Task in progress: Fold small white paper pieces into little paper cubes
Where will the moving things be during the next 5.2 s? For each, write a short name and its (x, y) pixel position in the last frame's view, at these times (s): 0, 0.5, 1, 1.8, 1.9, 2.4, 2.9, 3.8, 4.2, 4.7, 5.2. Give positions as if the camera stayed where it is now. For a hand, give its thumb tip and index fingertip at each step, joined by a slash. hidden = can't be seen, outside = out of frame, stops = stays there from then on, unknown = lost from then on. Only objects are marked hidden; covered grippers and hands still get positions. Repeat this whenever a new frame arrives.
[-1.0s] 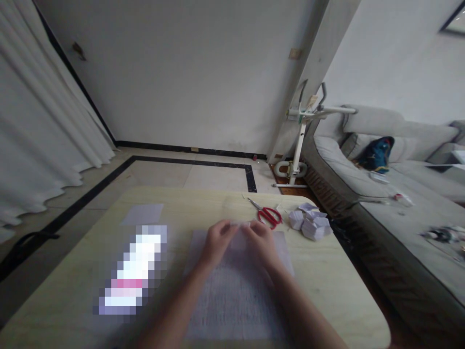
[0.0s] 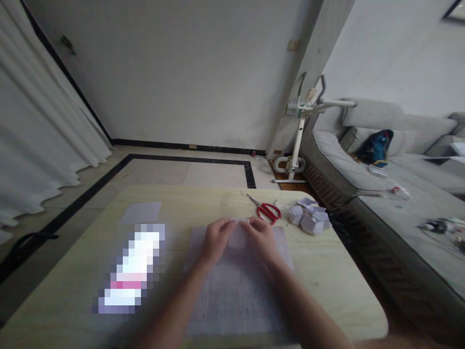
small white paper piece: (238, 235) (238, 233) (238, 234) (238, 233) (237, 232) (236, 233) (236, 232) (239, 227) (239, 222) (235, 232) (239, 235)
left hand: (236, 222)/(238, 226) (236, 222)/(238, 226) (236, 222)/(237, 226) (234, 221)/(234, 231) (233, 220)/(233, 228) (234, 220)/(235, 225) (235, 221)/(235, 227) (236, 222)/(237, 221) (236, 223)/(234, 211) (234, 220)/(234, 224) (237, 223)/(237, 228)

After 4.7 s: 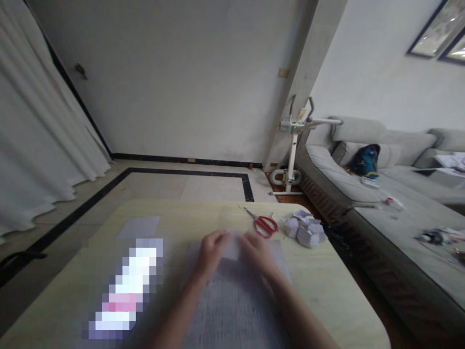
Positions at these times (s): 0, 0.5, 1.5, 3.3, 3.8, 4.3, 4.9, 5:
small white paper piece: (232, 246) (236, 249) (233, 236) (227, 235) (224, 231) (229, 233) (232, 235) (232, 235)
left hand: (231, 234)/(231, 238) (234, 237)/(234, 242) (230, 234)/(227, 244) (226, 235)/(223, 244) (221, 233)/(220, 239) (224, 232)/(221, 241) (228, 234)/(228, 238) (229, 234)/(229, 239)

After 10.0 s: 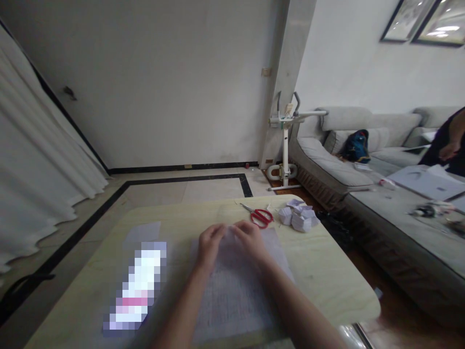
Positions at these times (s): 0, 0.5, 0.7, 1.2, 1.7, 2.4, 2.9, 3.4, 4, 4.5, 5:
left hand: (226, 228)/(227, 228) (227, 228)/(227, 228) (227, 228)/(228, 229) (227, 229)/(227, 230) (229, 229)/(229, 233) (231, 231)/(232, 235) (231, 231)/(231, 238) (233, 235)/(236, 237) (231, 231)/(232, 235) stops

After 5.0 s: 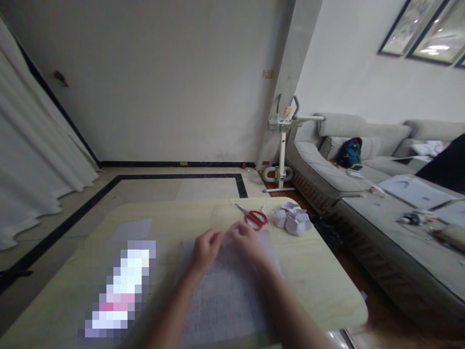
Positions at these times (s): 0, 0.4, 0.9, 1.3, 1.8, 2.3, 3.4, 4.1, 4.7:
small white paper piece: (227, 238) (224, 235) (221, 234) (224, 232) (220, 234) (223, 237) (223, 234) (224, 239) (218, 232)
left hand: (224, 234)/(225, 238) (219, 230)/(219, 233) (215, 227)/(217, 231) (219, 228)/(220, 231) (219, 228)/(219, 233) (220, 231)/(222, 238) (220, 229)/(220, 231) (223, 231)/(223, 237) (214, 226)/(216, 231)

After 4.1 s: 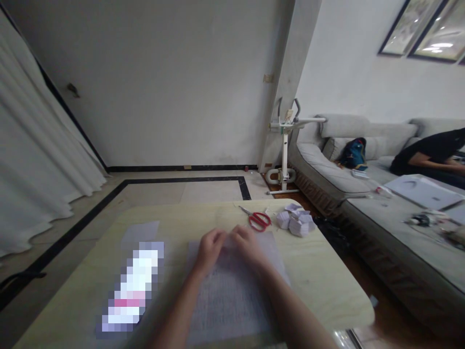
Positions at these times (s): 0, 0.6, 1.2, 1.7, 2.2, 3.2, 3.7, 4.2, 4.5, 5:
small white paper piece: (229, 240) (223, 234) (231, 233) (228, 231) (221, 230) (221, 237) (221, 239) (223, 238) (220, 235) (221, 231)
left hand: (227, 233)/(228, 238) (219, 228)/(221, 233) (229, 234)/(231, 228) (224, 229)/(227, 227) (216, 226)/(219, 226) (224, 233)/(225, 233) (224, 234)/(226, 233) (223, 235)/(226, 234) (220, 231)/(222, 230) (225, 229)/(225, 226)
right hand: (233, 235)/(234, 241) (231, 233)/(230, 239) (234, 227)/(234, 235) (232, 229)/(233, 235) (231, 232)/(232, 236) (232, 234)/(231, 238) (233, 234)/(229, 236) (232, 236)/(227, 233) (230, 239)/(222, 233) (232, 239)/(223, 231)

